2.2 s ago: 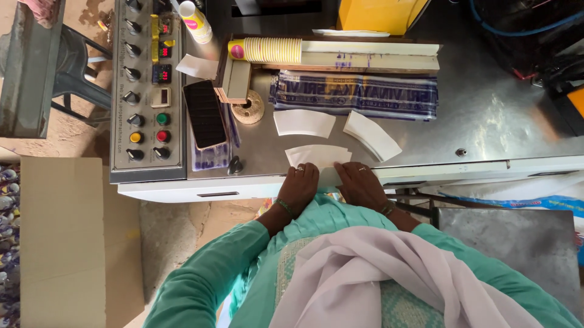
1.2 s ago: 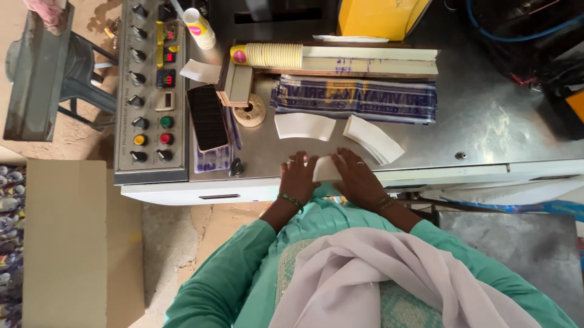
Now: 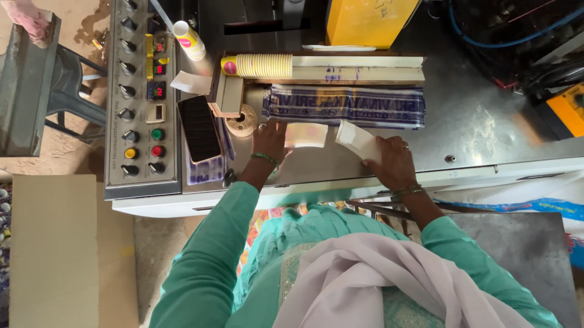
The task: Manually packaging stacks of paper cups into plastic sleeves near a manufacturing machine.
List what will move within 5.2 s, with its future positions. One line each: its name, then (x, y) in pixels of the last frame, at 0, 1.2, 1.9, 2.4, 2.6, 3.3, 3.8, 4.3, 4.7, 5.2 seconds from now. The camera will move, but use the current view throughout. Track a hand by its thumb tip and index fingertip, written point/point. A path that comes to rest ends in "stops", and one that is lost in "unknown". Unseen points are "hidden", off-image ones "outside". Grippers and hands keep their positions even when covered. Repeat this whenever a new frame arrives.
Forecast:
stack of white curved paper blanks: (302, 135) (299, 161) (320, 191) (321, 189) (321, 188) hidden hidden hidden hidden hidden
stack of white curved paper blanks: (363, 144) (363, 144) (363, 144) (363, 144) (363, 144) (364, 151) (344, 155) (332, 147) (363, 99) (371, 103)
left hand: (292, 149)/(284, 124) (297, 181)/(286, 146) (306, 195)/(306, 178) (307, 192)/(307, 178) (310, 192)/(308, 181) (350, 150)/(355, 136) (334, 162)/(340, 146) (339, 159)/(336, 134) (358, 114)/(345, 99) (367, 124)/(355, 99)
right hand: (366, 163)/(377, 139) (314, 170)/(304, 147) (331, 204)/(327, 175) (331, 201)/(328, 175) (332, 199)/(327, 173) (355, 166)/(373, 135) (352, 169)/(350, 147) (338, 157)/(337, 135) (363, 112)/(389, 97) (371, 104)/(417, 67)

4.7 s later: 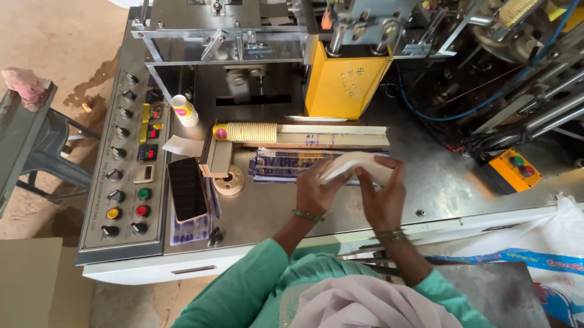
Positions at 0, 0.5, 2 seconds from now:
stack of white curved paper blanks: (357, 165) (364, 167) (332, 184)
left hand: (350, 177)/(338, 164) (360, 186)/(346, 164) (330, 224)/(338, 194)
right hand: (354, 175)/(374, 163) (362, 169)/(395, 141) (340, 204)/(345, 195)

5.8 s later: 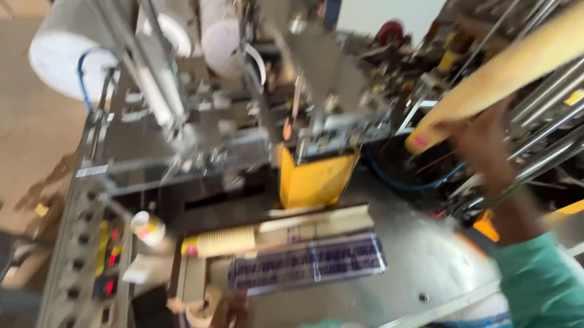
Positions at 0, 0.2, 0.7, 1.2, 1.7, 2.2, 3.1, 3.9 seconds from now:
long stack of yellow paper cups: (506, 75) (396, 160) (311, 236) (296, 219) stops
right hand: (437, 119)/(492, 76) (340, 216)/(375, 180) (274, 251)/(278, 251) outside outside outside outside outside/(9, 216)

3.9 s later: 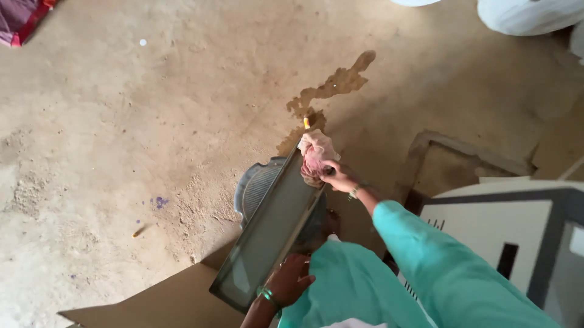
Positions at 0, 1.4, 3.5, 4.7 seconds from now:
pink cloth rag: (317, 156) (234, 187) hidden hidden
thick bundle of printed paper blanks: hidden (310, 157) outside outside
left hand: (313, 280)/(308, 262) (233, 210)/(221, 207) unknown
right hand: (321, 178)/(323, 164) (320, 170)/(321, 154) outside outside

